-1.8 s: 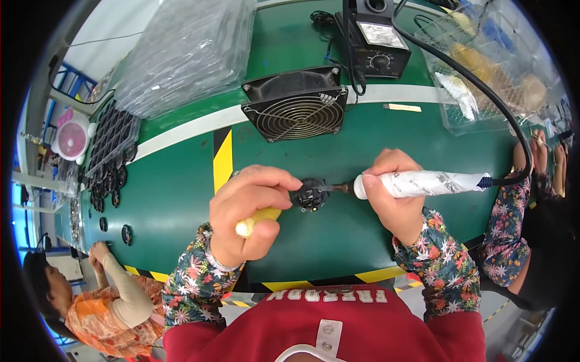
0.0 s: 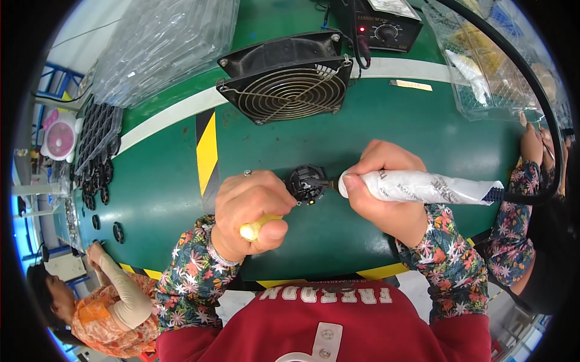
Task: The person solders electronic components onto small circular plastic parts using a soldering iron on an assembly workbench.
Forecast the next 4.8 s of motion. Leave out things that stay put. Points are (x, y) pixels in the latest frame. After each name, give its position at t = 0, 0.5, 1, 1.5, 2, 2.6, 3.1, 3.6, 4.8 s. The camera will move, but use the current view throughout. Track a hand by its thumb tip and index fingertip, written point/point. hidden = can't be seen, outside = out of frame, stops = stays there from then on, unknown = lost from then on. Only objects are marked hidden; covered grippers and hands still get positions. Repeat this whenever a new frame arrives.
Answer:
soldering iron with white wrapped handle: (403, 186) (403, 186) (404, 184) (412, 176) (411, 176) (411, 190) (413, 181) (414, 180) hidden
left hand: (288, 232)/(284, 209) (291, 232)/(286, 210) (293, 231)/(288, 210) (292, 223)/(285, 209) (293, 224)/(286, 209) (304, 214)/(286, 211) (303, 211)/(285, 210) (300, 213)/(287, 208) (296, 214)/(287, 208)
right hand: (351, 181)/(365, 178) (350, 182)/(364, 178) (351, 180)/(364, 176) (358, 170)/(375, 174) (362, 170)/(373, 173) (358, 180)/(372, 180) (359, 175)/(377, 180) (361, 177)/(378, 180) unknown

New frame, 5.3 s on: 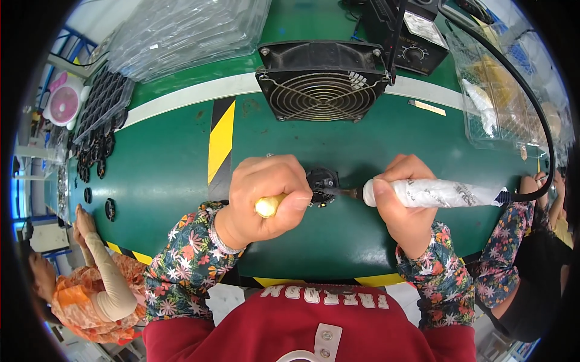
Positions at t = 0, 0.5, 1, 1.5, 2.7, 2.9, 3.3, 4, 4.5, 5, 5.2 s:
soldering iron with white wrapped handle: (422, 193) (418, 200) (417, 201) (435, 194) (434, 208) (431, 205) (418, 207) (429, 193) (423, 194) (417, 192) (415, 194)
yellow-handled pick tool: (270, 205) (271, 206) (272, 212) (275, 209) (137, 218) (129, 226) (211, 203) (277, 202) (277, 201) (272, 201) (271, 199)
round black plastic part: (111, 209) (111, 209) (111, 209) (111, 209) (111, 209) (118, 207) (228, 173) (326, 190) (318, 184) stops
left hand: (308, 193)/(300, 199) (311, 194)/(300, 199) (313, 203)/(302, 203) (305, 210)/(318, 189) (144, 188)/(136, 186) (132, 202)/(124, 201) (236, 190)/(233, 178) (320, 216)/(303, 189) (319, 221)/(300, 190) (321, 208)/(297, 192) (322, 202)/(297, 191)
right hand: (375, 182)/(388, 188) (367, 191)/(382, 192) (367, 191)/(381, 195) (387, 177)/(401, 180) (408, 186)/(418, 179) (402, 182)/(410, 177) (376, 187)/(384, 178) (383, 175)/(393, 181) (370, 177)/(387, 184) (364, 175)/(380, 182) unknown

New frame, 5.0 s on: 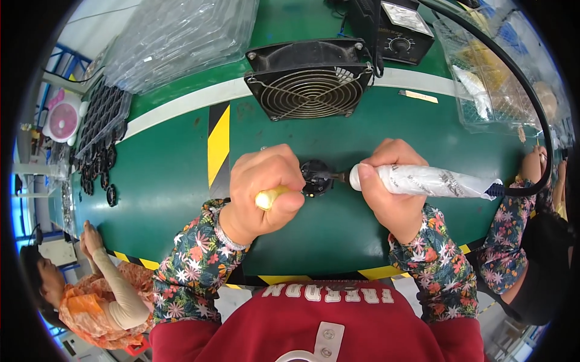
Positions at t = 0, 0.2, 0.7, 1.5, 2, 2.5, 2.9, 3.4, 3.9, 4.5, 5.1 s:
yellow-handled pick tool: (270, 197) (269, 196) (268, 193) (273, 195) (273, 196) (274, 196) (273, 199) (282, 192) (277, 191) stops
left hand: (317, 200)/(294, 187) (317, 194)/(294, 187) (316, 187)/(295, 186) (326, 190)/(300, 186) (318, 193)/(299, 186) (322, 192)/(298, 188) (315, 198)/(299, 188) (323, 184)/(303, 186) (317, 180)/(299, 184) stops

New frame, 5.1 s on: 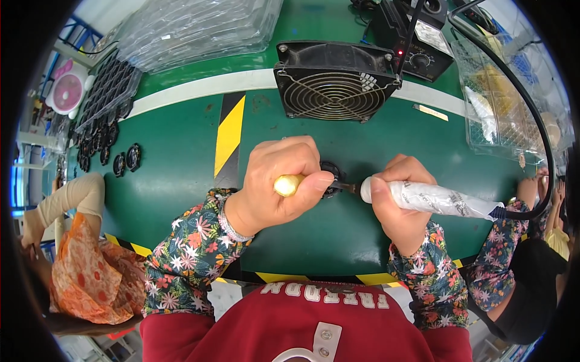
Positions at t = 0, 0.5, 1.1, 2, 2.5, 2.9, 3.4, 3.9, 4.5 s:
soldering iron with white wrapped handle: (420, 196) (416, 202) (433, 193) (440, 208) (434, 196) (424, 183) (424, 193) (427, 199) (430, 196)
yellow-handled pick tool: (288, 185) (287, 184) (249, 201) (326, 203) (324, 206) (175, 179) (172, 171) (291, 191) (288, 196)
round black plastic part: (134, 157) (134, 157) (134, 157) (134, 157) (134, 157) (134, 157) (179, 146) (313, 180) (328, 173)
left hand: (333, 176)/(313, 182) (337, 175)/(312, 182) (310, 186)/(294, 175) (372, 227)/(371, 214) (372, 243)/(377, 226) (202, 147)/(193, 141) (194, 153)/(187, 148) (312, 195)/(312, 179) (324, 220)/(312, 184)
right hand: (372, 181)/(386, 185) (366, 185)/(383, 188) (388, 172)/(401, 182) (398, 172)/(412, 173) (386, 171)/(396, 167) (400, 161)/(407, 163) (394, 170)/(404, 171) (404, 177)/(408, 180) (385, 177)/(398, 180)

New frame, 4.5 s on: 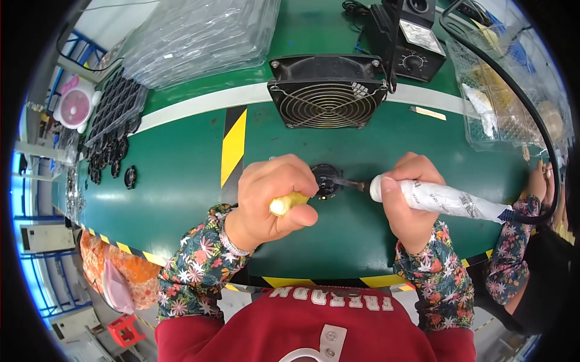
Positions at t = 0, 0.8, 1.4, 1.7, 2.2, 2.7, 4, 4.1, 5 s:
soldering iron with white wrapped handle: (428, 196) (416, 194) (414, 192) (413, 193) (412, 194) (420, 189) (420, 190) (421, 190) (420, 197)
left hand: (319, 224)/(311, 191) (330, 201)/(308, 195) (326, 190)/(308, 189) (332, 195)/(309, 191) (333, 188)/(310, 188) (331, 192)/(309, 193) (328, 194)/(310, 190) unknown
right hand: (382, 181)/(395, 183) (367, 179)/(381, 184) (370, 178)/(382, 182) (367, 179)/(381, 183) (367, 178)/(381, 182) (375, 175)/(390, 183) (375, 176)/(391, 184) (375, 176)/(391, 184) (376, 181)/(390, 188)

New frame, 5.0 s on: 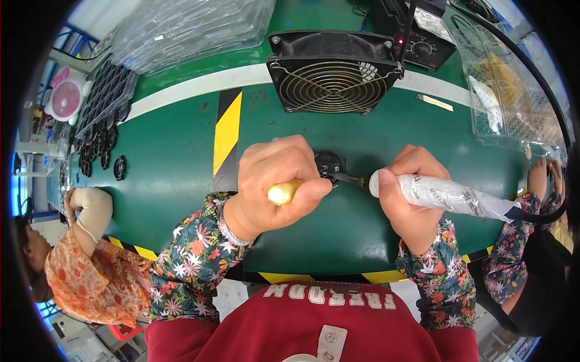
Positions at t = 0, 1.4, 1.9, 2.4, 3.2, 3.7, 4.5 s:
soldering iron with white wrapped handle: (430, 192) (420, 198) (436, 184) (446, 205) (449, 199) (439, 192) (440, 199)
yellow-handled pick tool: (284, 192) (276, 185) (282, 193) (305, 187) (271, 190) (128, 171) (290, 208)
round black plastic part: (327, 169) (327, 169) (322, 171) (343, 162) hidden hidden hidden
round black plastic part: (121, 167) (121, 167) (121, 167) (121, 167) (121, 167) (122, 166) (321, 174)
left hand: (339, 183)/(311, 185) (331, 175)/(305, 179) (311, 195)/(320, 173) (341, 191)/(341, 176) (319, 192)/(310, 186) (136, 161)/(130, 168) (320, 201)/(323, 179)
right hand: (383, 173)/(397, 180) (371, 180)/(385, 183) (391, 162)/(404, 170) (397, 171)/(416, 170) (415, 170)/(425, 169) (407, 169)/(416, 166) (391, 171)/(405, 172)

